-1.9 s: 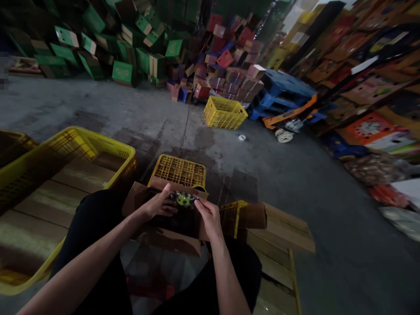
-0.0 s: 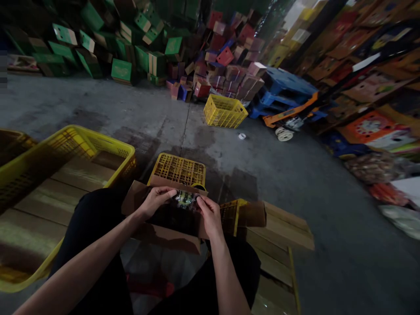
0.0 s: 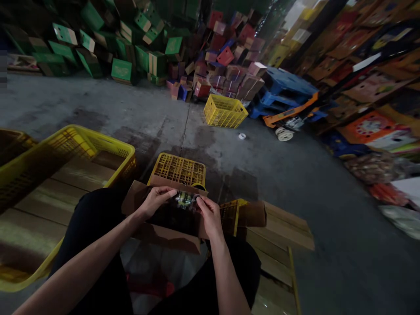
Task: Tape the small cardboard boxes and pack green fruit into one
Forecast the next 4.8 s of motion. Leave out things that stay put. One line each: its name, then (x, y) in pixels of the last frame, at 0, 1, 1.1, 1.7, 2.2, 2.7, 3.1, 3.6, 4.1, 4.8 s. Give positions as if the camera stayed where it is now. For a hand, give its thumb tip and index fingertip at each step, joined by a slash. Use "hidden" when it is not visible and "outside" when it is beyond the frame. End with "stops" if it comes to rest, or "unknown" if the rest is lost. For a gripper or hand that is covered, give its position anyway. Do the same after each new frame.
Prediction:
left hand: (176, 191)/(178, 193) (175, 190)/(178, 190) (177, 195)/(178, 187) (180, 199)/(182, 192) (177, 196)/(179, 191) (175, 193)/(173, 194) (179, 199)/(182, 191) (179, 200)/(181, 188) (176, 193)/(175, 180) (179, 198)/(182, 194)
right hand: (198, 197)/(195, 195) (191, 204)/(187, 200) (195, 200)/(190, 195) (195, 199)/(193, 195) (195, 199)/(194, 196) (192, 199)/(190, 196) (190, 202)/(188, 201) (193, 200)/(191, 196) (197, 201)/(194, 192) (193, 199)/(193, 197)

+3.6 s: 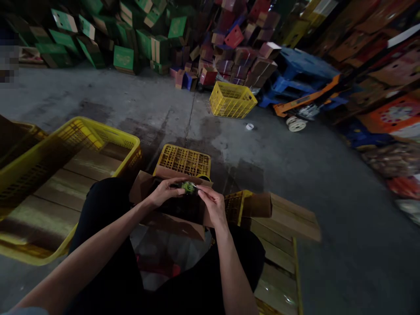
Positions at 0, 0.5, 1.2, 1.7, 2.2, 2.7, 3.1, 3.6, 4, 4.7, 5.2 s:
left hand: (185, 190)/(187, 179) (181, 184)/(181, 171) (185, 188)/(188, 184) (186, 186)/(186, 185) (184, 183)/(187, 187) (182, 181)/(185, 184) (179, 180)/(185, 181) (185, 189)/(184, 175) (185, 190)/(187, 181) (187, 195)/(189, 184) (185, 191)/(190, 178)

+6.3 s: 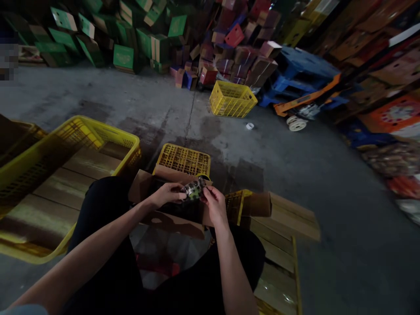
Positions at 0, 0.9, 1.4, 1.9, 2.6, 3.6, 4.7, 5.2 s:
left hand: (186, 193)/(187, 191) (178, 206)/(184, 202) (177, 204)/(183, 201) (176, 200)/(183, 197) (189, 199)/(193, 189) (186, 198)/(188, 189) (186, 191)/(189, 184) (179, 178)/(187, 181)
right hand: (203, 187)/(202, 187) (200, 196)/(197, 189) unknown

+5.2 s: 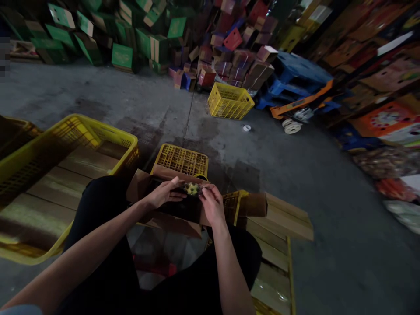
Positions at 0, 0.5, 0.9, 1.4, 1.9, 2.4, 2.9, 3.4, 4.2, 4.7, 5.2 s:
left hand: (178, 178)/(186, 181) (182, 188)/(182, 177) (184, 189)/(186, 181) (180, 181)/(185, 181) (183, 187)/(185, 183) (178, 178)/(185, 187) (182, 190)/(183, 175) (183, 187)/(186, 187) (178, 180)/(182, 185) (183, 192)/(183, 179) (183, 189)/(184, 185)
right hand: (204, 189)/(205, 188) (207, 186)/(202, 181) (198, 189)/(197, 187) (198, 188)/(200, 187) (196, 190)/(197, 182) (195, 192)/(192, 190) (199, 188)/(198, 180) (194, 190)/(191, 187) (193, 192)/(190, 188) (197, 188)/(197, 183) (194, 189)/(194, 186)

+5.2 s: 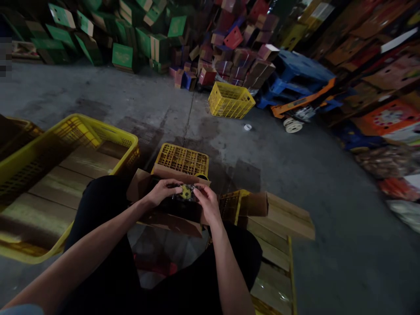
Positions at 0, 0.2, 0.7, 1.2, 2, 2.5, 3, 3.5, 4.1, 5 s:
green fruit in clear plastic wrapper: (186, 192) (186, 193) (190, 190) (187, 193) (199, 200) (196, 208) hidden hidden hidden hidden
left hand: (183, 189)/(184, 184) (182, 187)/(184, 184) (183, 187)/(185, 183) (183, 188)/(185, 190) (185, 212)/(181, 212) (182, 192)/(180, 195) (178, 180)/(179, 186) (182, 185)/(182, 181) (183, 186)/(179, 180) (181, 184)/(181, 186)
right hand: (194, 189)/(194, 185) (196, 188)/(194, 185) (200, 186)/(198, 184) (190, 193)/(190, 184) (200, 197)/(201, 193) (198, 202)/(195, 198) (194, 196)/(190, 196) (198, 188)/(196, 188) (197, 186)/(196, 184) (202, 185)/(201, 185)

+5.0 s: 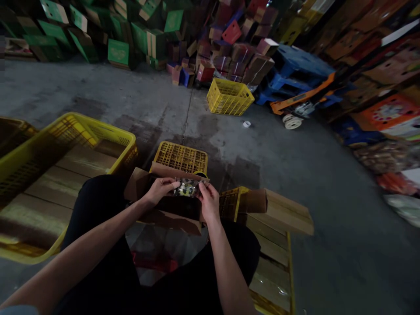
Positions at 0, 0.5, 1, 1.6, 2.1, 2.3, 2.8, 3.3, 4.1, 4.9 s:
green fruit in clear plastic wrapper: (187, 188) (188, 186) (183, 188) (185, 187) (184, 186) (185, 190) (184, 193) (182, 202) hidden hidden
left hand: (180, 182)/(180, 185) (178, 177)/(181, 183) (178, 180)/(177, 173) (180, 182)/(181, 179) (179, 181)/(179, 177) (181, 182)/(182, 181) (181, 182)/(182, 186) (175, 188)/(180, 187) (173, 199)/(179, 196) (182, 184)/(185, 183)
right hand: (201, 183)/(200, 183) (198, 184)/(196, 182) (196, 189)/(190, 182) (193, 187)/(192, 187) (192, 188)/(193, 190) (192, 187)/(194, 191) (191, 188)/(191, 186) (186, 207)/(181, 199) (189, 199)/(184, 192) (198, 189)/(200, 181)

